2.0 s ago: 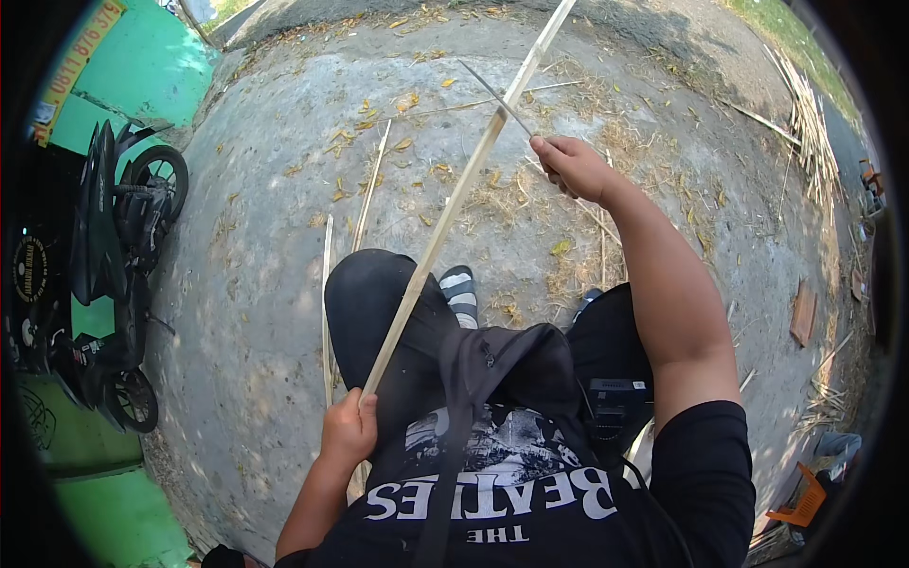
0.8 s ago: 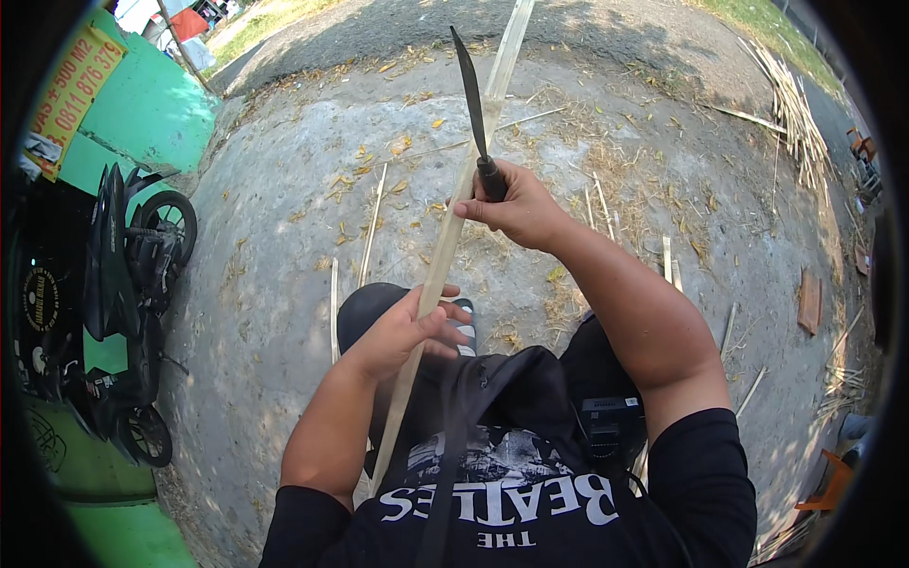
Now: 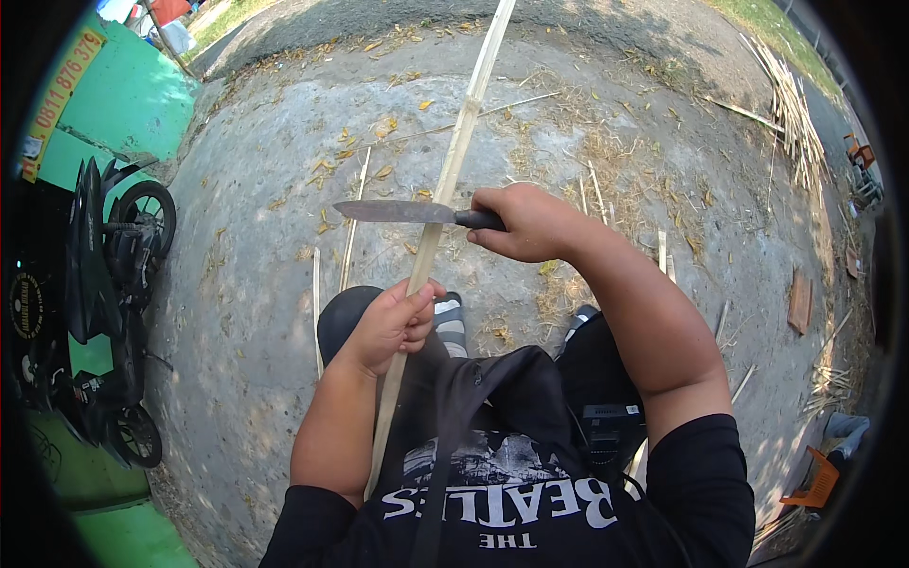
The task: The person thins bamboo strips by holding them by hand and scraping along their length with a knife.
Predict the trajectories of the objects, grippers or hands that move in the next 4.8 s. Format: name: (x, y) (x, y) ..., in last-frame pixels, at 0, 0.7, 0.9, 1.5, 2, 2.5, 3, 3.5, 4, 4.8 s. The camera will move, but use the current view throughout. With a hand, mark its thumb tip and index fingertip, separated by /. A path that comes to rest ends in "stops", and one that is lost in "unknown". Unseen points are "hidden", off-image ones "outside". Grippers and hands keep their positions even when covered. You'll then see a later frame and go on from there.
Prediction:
long bamboo strip: (433, 234) (417, 234) (414, 250) (410, 247) (405, 259) (409, 252) (408, 251) (412, 245) (390, 248) (371, 254)
large knife with black handle: (423, 213) (400, 244) (404, 235) (414, 222) (408, 236) (433, 173) (430, 179) (428, 207) (419, 203) (402, 225)
left hand: (424, 286)/(440, 295) (420, 305)/(422, 294) (425, 299)/(426, 287) (419, 310)/(417, 287) (416, 318)/(414, 292) (419, 324)/(415, 298) (414, 324)/(413, 301) (411, 319)/(413, 313) (365, 368)/(382, 383) (384, 387)/(374, 392)
right hand: (472, 239)/(482, 221) (445, 256)/(471, 235) (442, 249)/(469, 231) (451, 240)/(478, 223) (450, 241)/(477, 226) (467, 200)/(492, 196) (467, 208)/(492, 200) (464, 218)/(484, 201) (458, 220)/(473, 201) (445, 241)/(471, 223)

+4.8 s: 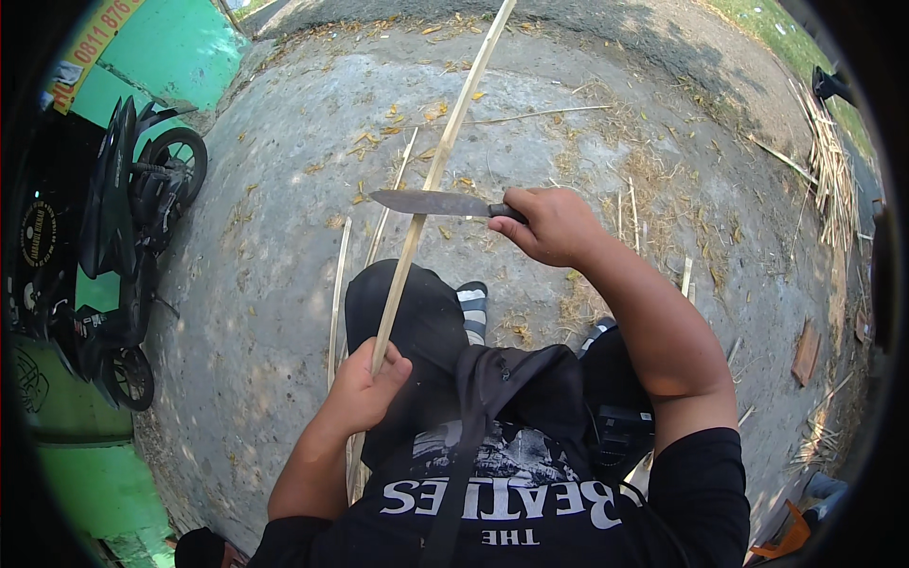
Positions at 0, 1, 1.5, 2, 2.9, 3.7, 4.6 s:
long bamboo strip: (416, 227) (429, 231) (434, 233) (434, 222) (442, 236) (443, 237) (433, 250)
large knife with black handle: (452, 204) (416, 249) (450, 199) (434, 227) (457, 201) (460, 191) (428, 227)
left hand: (408, 362)/(396, 366) (427, 341)/(406, 341) (432, 342)/(411, 340) (430, 343)/(408, 341) (427, 333)/(410, 343) (441, 352)/(421, 338) (436, 364)/(415, 341)
right hand: (493, 227)/(518, 214) (460, 260)/(493, 249) (485, 219)/(517, 217) (473, 249)/(502, 238) (493, 220)/(520, 217) (493, 216)/(516, 219) (472, 245)/(502, 236)

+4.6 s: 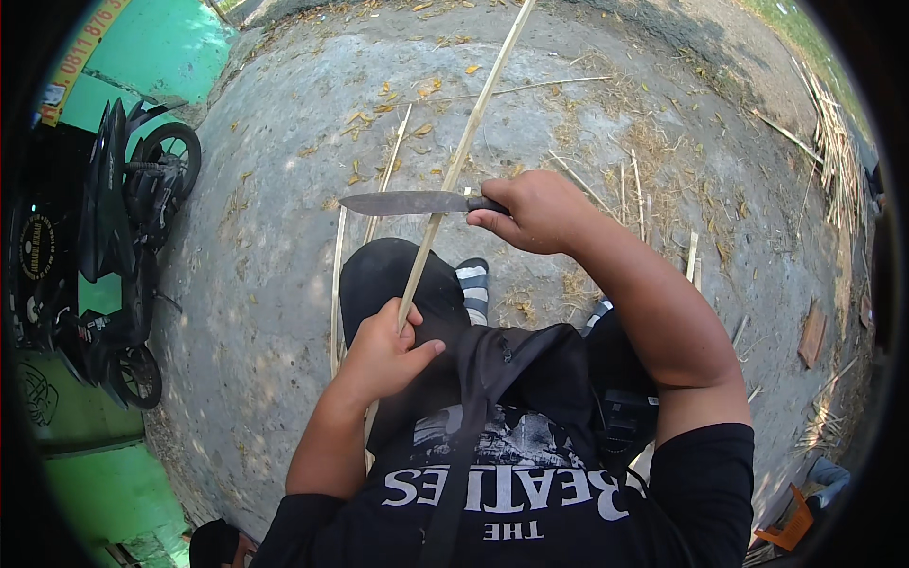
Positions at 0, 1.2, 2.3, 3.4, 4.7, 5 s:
long bamboo strip: (432, 227) (440, 218) (434, 224) (443, 219) (449, 209) (437, 223)
large knife with black handle: (426, 203) (459, 166) (442, 207) (451, 168) (470, 143) (441, 206)
right hand: (472, 221)/(504, 210) (496, 188)/(524, 185) (484, 224)/(516, 215) (492, 194)/(521, 188) (508, 169)/(540, 164) (489, 204)/(516, 205)

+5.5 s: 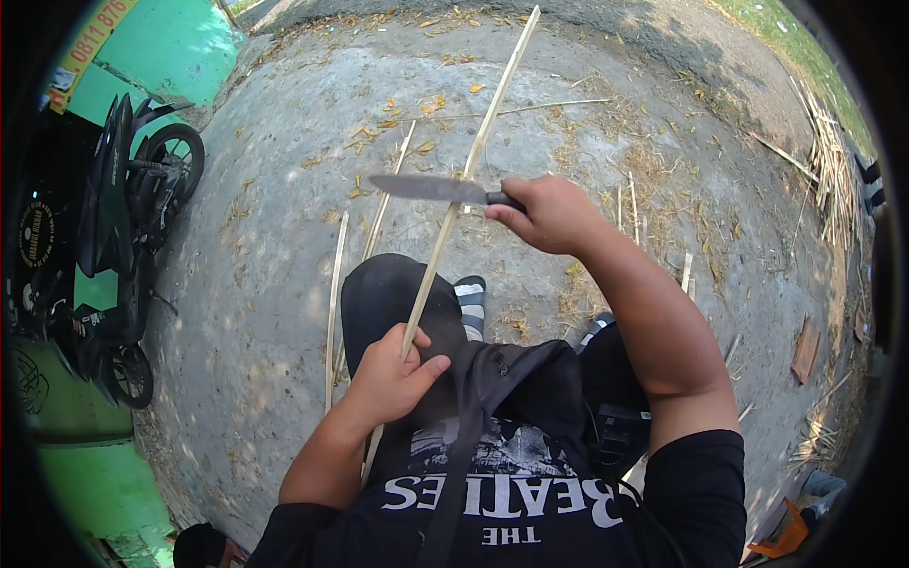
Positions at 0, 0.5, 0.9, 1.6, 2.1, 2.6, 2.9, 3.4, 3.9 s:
long bamboo strip: (445, 231) (458, 252) (446, 247) (433, 253) (417, 244) (432, 241) (426, 238) (394, 224) (409, 234)
large knife with black handle: (450, 190) (439, 235) (456, 191) (461, 163) (453, 145) (465, 145) (467, 137) (414, 137) (436, 137)
left hand: (445, 358)/(422, 344) (450, 369)/(438, 357) (430, 383)/(416, 361) (375, 434)/(359, 426) (352, 409)/(344, 417) (365, 403)/(363, 403) (356, 389)/(353, 394) (340, 408)/(333, 422) (354, 393)/(348, 405)
right hand: (487, 224)/(518, 218) (490, 233)/(517, 220) (496, 213)/(527, 206) (497, 192)/(528, 193) (481, 175)/(507, 179) (491, 188)/(515, 181) (499, 181)/(516, 174) (456, 171)/(473, 163) (483, 175)/(491, 151)

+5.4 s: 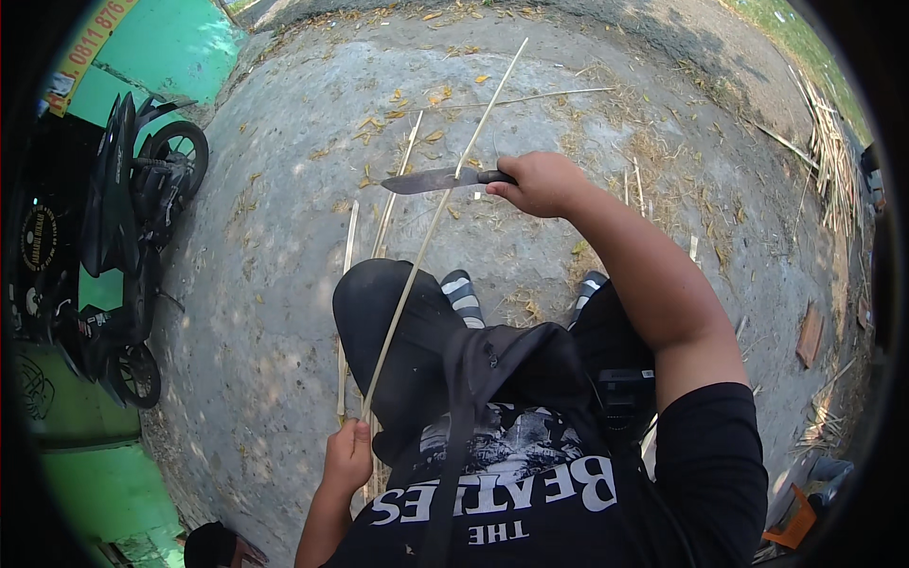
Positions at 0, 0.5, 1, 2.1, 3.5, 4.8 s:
long bamboo strip: (420, 256) (412, 251) (392, 253) (409, 246) (412, 267) (404, 241)
large knife with black handle: (449, 179) (442, 167) (432, 176) (470, 130) (444, 146) (446, 147)
left hand: (363, 421)/(362, 441) (367, 421)/(366, 441) (361, 425)/(360, 445) (351, 425)/(345, 444) (358, 404)/(328, 380) (354, 411)/(355, 415)
right hand: (486, 192)/(507, 187) (481, 202)/(504, 200) (472, 201)/(494, 202) (499, 156)/(519, 166) (487, 171)/(508, 172) (492, 168)/(517, 166)

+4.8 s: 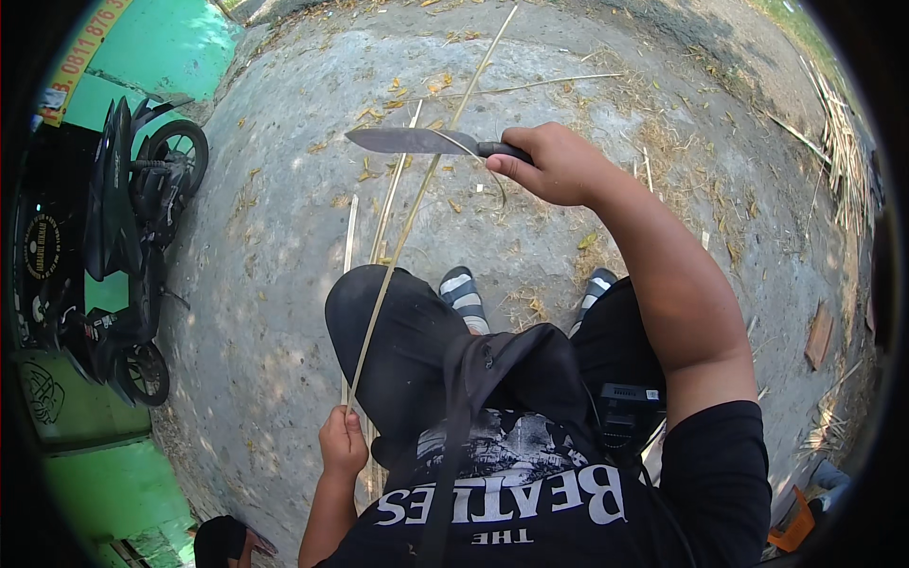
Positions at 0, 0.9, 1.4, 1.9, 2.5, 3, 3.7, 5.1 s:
large knife with black handle: (440, 142) (405, 201) (408, 224) (423, 192) (406, 220) (435, 185) (426, 172) (436, 187)
left hand: (353, 413)/(354, 417) (355, 389)/(371, 407) (376, 374)/(380, 391) stops
right hand: (490, 165)/(518, 160) (462, 217)/(486, 203) (455, 225)/(481, 216) (460, 218)/(485, 211) (455, 221)/(480, 214) (468, 202)/(494, 200) (459, 216)/(488, 213) (468, 198)/(500, 195)

